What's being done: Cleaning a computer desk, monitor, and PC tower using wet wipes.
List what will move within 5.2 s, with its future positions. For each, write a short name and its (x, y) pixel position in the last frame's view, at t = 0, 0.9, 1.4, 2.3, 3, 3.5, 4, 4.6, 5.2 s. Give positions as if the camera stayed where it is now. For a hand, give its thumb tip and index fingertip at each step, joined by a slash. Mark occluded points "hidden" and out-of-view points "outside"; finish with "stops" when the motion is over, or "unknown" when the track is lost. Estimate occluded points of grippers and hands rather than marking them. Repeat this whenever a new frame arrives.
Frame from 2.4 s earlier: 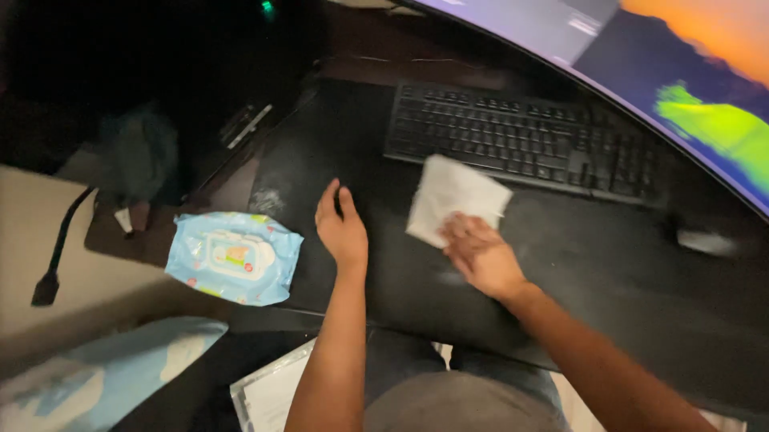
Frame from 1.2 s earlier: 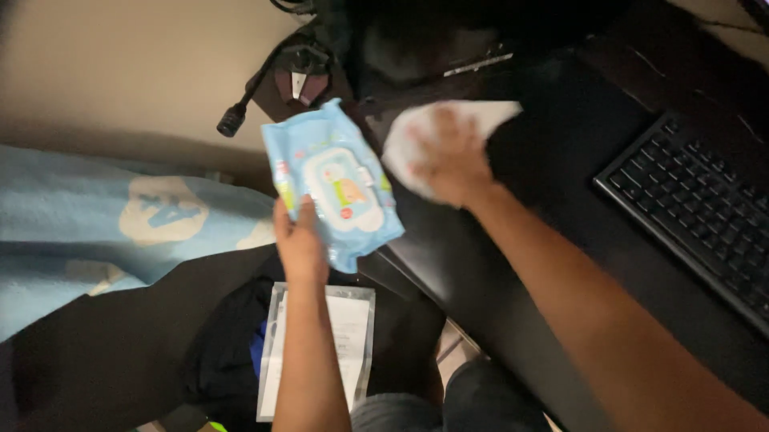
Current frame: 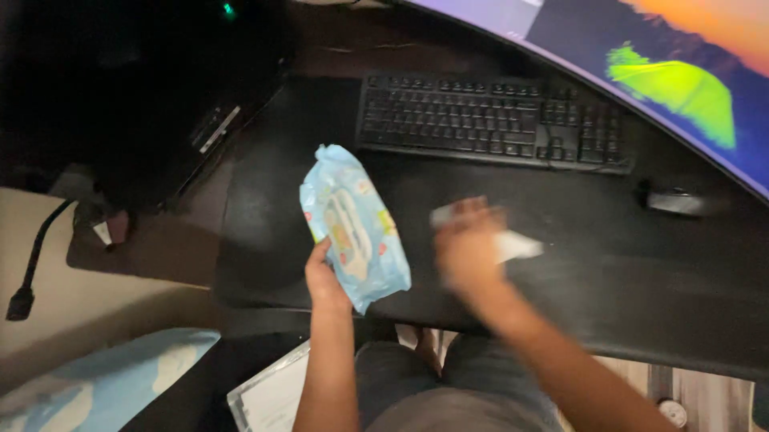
white wet wipe: (499, 240) (554, 289) outside (591, 220) (439, 260) (460, 222) (320, 251) (525, 293) (650, 379)
blue wet wipes pack: (353, 228) (455, 234) (464, 246) (337, 263) (278, 323) (280, 309) (252, 351) (460, 288) (641, 314)
left hand: (327, 240)/(344, 225) (431, 245)/(444, 227) (440, 254)/(453, 236) (333, 278)/(337, 255) (244, 336)/(265, 304) (239, 321)/(267, 292) (214, 362)/(247, 326) (450, 273)/(427, 264) (506, 289)/(517, 286)
right hand: (448, 235)/(453, 226) (506, 292)/(518, 263) outside (582, 244)/(580, 221) (439, 303)/(422, 275) (419, 213)/(431, 187) (299, 295)/(281, 273) (489, 275)/(477, 254) (646, 319)/(626, 301)

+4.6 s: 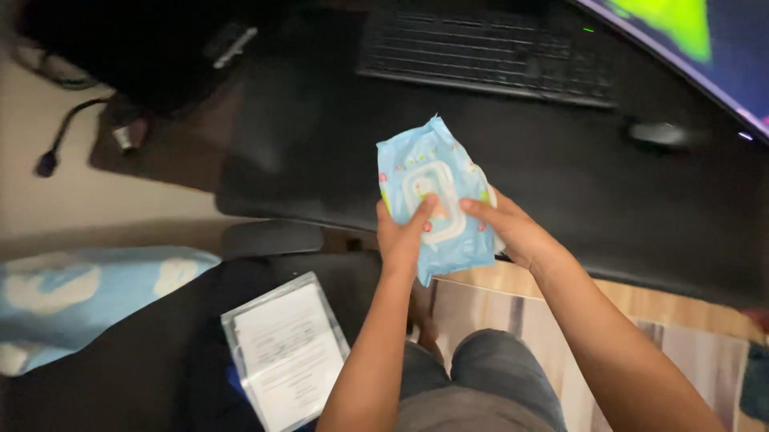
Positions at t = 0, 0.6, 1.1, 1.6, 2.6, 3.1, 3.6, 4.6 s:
white wet wipe: (496, 222) (596, 311) (678, 383) (658, 352) (629, 303) (598, 311) (604, 293) (578, 172)
blue wet wipes pack: (435, 200) (605, 249) (601, 305) (602, 341) (575, 281) (589, 286) (589, 286) hidden
white desk drawer: hidden hidden (511, 243) (524, 277) (529, 282) (533, 288) (537, 273) hidden
left hand: (428, 197)/(406, 191) (479, 241)/(489, 240) (477, 235)/(501, 235) (484, 309)/(501, 309) (536, 268)/(511, 240) (514, 326)/(545, 269) (519, 309)/(542, 246) (581, 173)/(576, 158)
right hand: (465, 198)/(456, 184) (602, 261)/(587, 249) (610, 306)/(591, 309) (607, 333)/(586, 335) (576, 284)/(606, 276) (576, 349)/(568, 295) (581, 327)/(594, 262) (595, 153)/(571, 161)

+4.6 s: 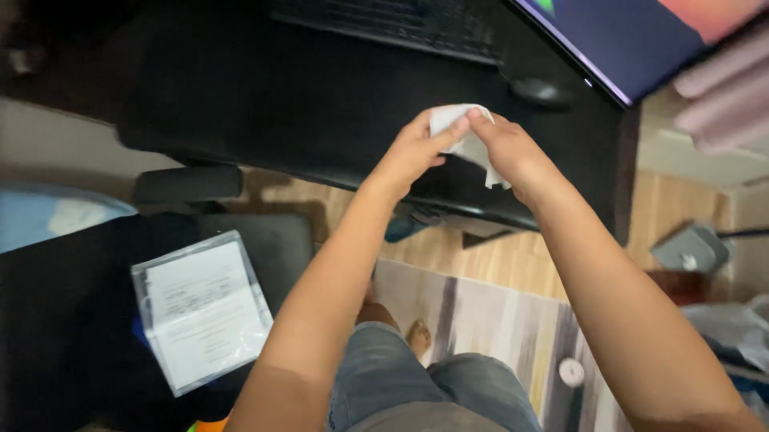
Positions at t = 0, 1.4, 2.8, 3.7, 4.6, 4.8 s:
white wet wipe: (464, 132) (135, 14) (122, 62) (50, 9) (0, 39) (37, 25)
gooseneck desk microphone: (24, 55) (24, 55) (27, 39) (38, 70) (31, 89) (14, 96)
left hand: (461, 130)/(464, 119) (81, 89)/(75, 82) (41, 29)/outside (31, 46)/outside (15, 58)/outside outside
right hand: (475, 110)/(462, 123) (113, 28)/outside (122, 45)/(125, 57) (38, 25)/outside outside/(5, 36) outside

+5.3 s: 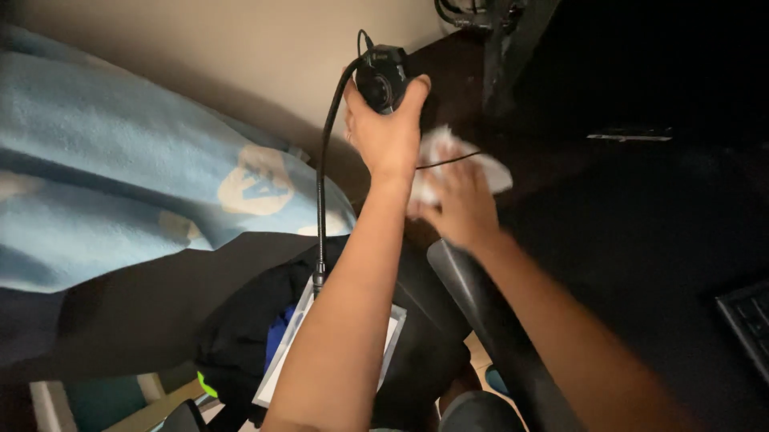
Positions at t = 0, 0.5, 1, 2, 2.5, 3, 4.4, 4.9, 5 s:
white wet wipe: (457, 168) (510, 245) (667, 283) (616, 211) (623, 237) (639, 224) (514, 287) outside outside
gooseneck desk microphone: (383, 79) (509, 167) (582, 210) (550, 199) (585, 209) (604, 212) (615, 206) stops
black keyboard: (747, 324) (747, 324) (747, 324) (747, 324) (747, 324) (747, 324) (747, 324) outside outside
left hand: (426, 81)/(351, 71) (526, 202)/(500, 137) (574, 248)/(599, 174) (490, 177)/(502, 136) (569, 227)/(573, 187) (587, 241)/(580, 196) (602, 257)/(615, 241) (720, 283)/(719, 244) (728, 276)/(719, 238)
right hand: (414, 205)/(422, 161) (537, 238)/(527, 231) (705, 298)/(702, 284) (537, 163)/(572, 168) (598, 186)/(604, 183) (622, 179)/(626, 194) (540, 300)/(536, 278) outside outside

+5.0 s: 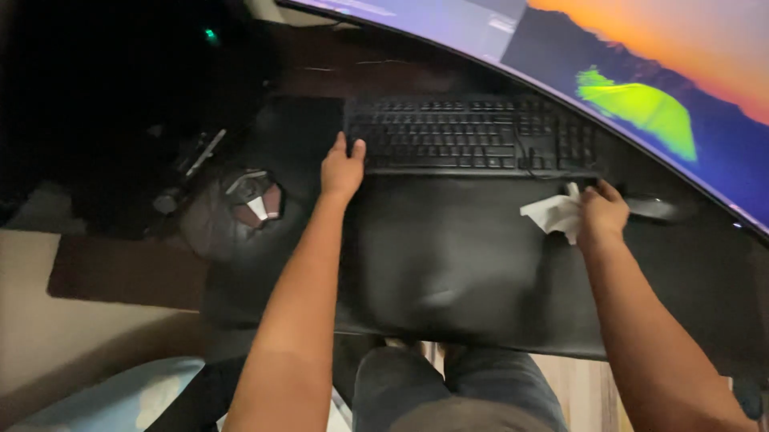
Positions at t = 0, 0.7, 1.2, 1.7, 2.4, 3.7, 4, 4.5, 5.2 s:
white wet wipe: (555, 214) (559, 181) (571, 266) (578, 342) (693, 301) (723, 305) (729, 316) (747, 300) (740, 305)
black keyboard: (475, 138) (457, 143) (454, 201) (438, 261) (430, 248) stops
black computer mouse: (655, 206) (655, 206) (655, 206) (655, 206) (636, 216) (606, 297) (608, 292) (620, 279) (634, 281)
left hand: (361, 143)/(338, 131) (341, 162)/(324, 174) (322, 189)/(317, 204) (322, 245)/(292, 245) (566, 282)/(553, 248) (717, 374)/(673, 300) (720, 367)/(664, 290) (712, 351)/(657, 293) (708, 350)/(658, 296)
right hand: (590, 193)/(603, 180) (575, 157)/(572, 158) (595, 238)/(594, 226) (597, 311)/(588, 298) (689, 270)/(724, 251) (740, 344)/(722, 308) (750, 353)/(720, 320) (727, 335)/(703, 283) (715, 331)/(703, 286)

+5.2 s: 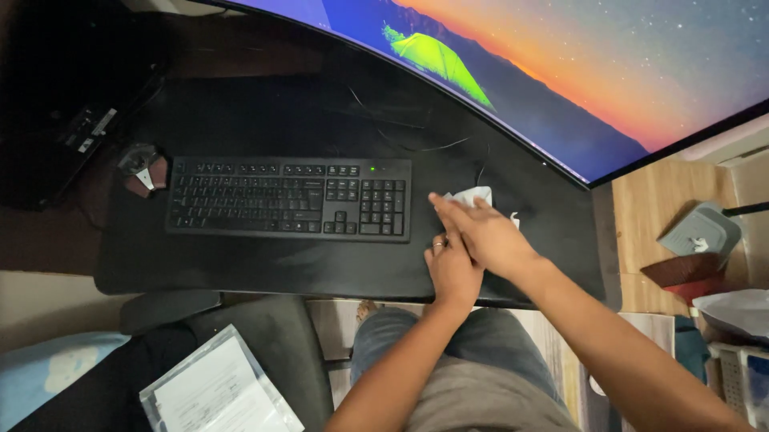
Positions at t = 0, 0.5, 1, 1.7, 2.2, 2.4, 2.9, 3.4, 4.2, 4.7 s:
white wet wipe: (473, 202) (498, 245) (493, 192) (518, 230) (556, 217) (590, 227) (682, 255) (638, 202) (546, 194) (543, 159)
left hand: (487, 252)/(436, 209) (490, 253)/(434, 207) (491, 253)/(438, 204) (487, 249)/(438, 204) (501, 263)/(458, 217) (511, 275)/(481, 233) (465, 279)/(454, 252) (556, 311)/(570, 289) (576, 256)/(575, 252) (545, 253)/(542, 244)
right hand: (466, 228)/(439, 188) (511, 231)/(495, 197) (488, 206)/(493, 187) (537, 260)/(518, 226) (577, 255)/(551, 232) (638, 221)/(621, 192) (660, 276)/(653, 249) (629, 243)/(605, 212) (549, 209)/(532, 198) (530, 178)/(515, 158)

